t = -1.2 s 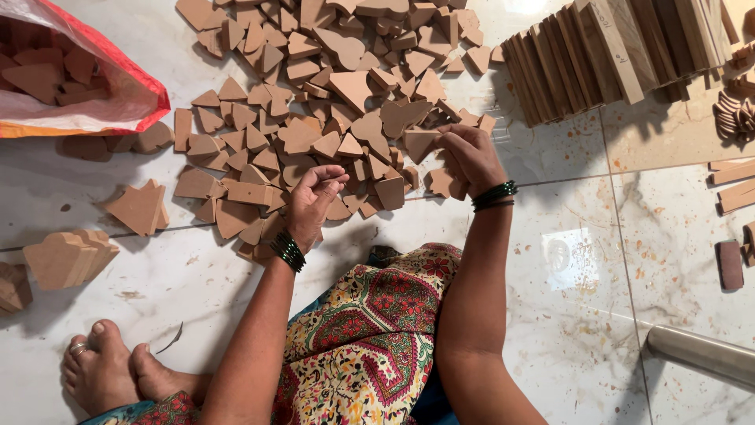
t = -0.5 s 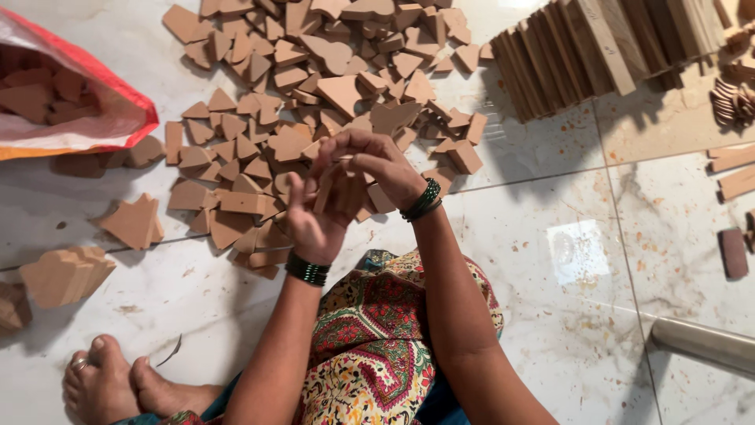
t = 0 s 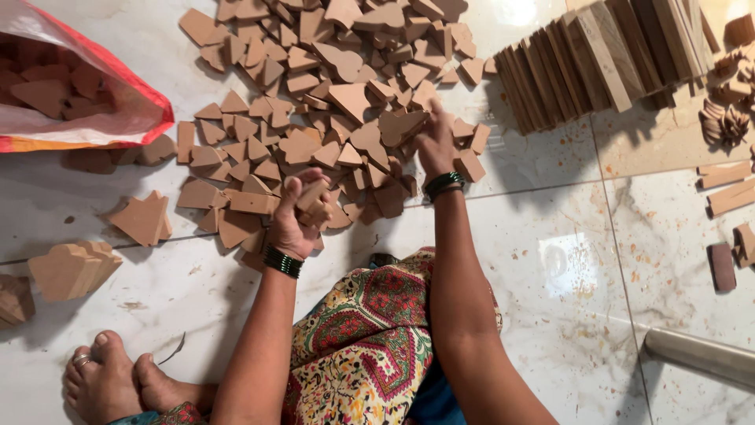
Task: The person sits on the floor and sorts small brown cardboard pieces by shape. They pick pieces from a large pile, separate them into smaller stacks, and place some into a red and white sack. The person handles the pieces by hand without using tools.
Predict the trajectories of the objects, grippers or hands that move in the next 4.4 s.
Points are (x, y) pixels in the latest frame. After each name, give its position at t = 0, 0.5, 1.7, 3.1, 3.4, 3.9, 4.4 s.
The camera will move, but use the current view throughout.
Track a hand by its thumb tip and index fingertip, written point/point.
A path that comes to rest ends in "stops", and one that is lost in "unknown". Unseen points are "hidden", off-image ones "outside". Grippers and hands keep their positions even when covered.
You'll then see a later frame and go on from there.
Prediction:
handful of small brown cardboard pieces: (314, 201) (316, 205) (302, 206) (303, 195) (296, 192) stops
left hand: (290, 178)/(313, 172) (297, 183)/(317, 174) (283, 180)/(304, 168) (269, 172)/(311, 158) (249, 172)/(300, 149) stops
right hand: (420, 141)/(430, 101) (424, 136)/(417, 112) (407, 163)/(421, 140) (383, 118)/(382, 99) (375, 117)/(370, 100) (326, 134)/(325, 117) (353, 100)/(346, 94)

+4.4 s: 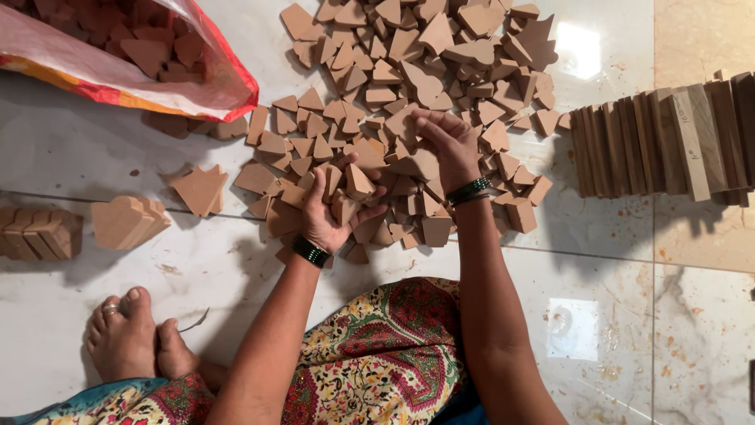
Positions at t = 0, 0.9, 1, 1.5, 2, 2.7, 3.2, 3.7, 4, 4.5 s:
large triangular brown cardboard piece: (455, 161) (455, 161) (455, 161) (455, 161) (455, 161) (446, 174) stops
right hand: (423, 121)/(417, 114) (455, 127)/(452, 111) (499, 127)/(499, 111) (516, 152)/(526, 116) (471, 139)/(475, 125) (446, 153)/(455, 134) (480, 142)/(486, 128) (522, 135)/(532, 125) (502, 142)/(506, 139) (505, 154)/(503, 141)

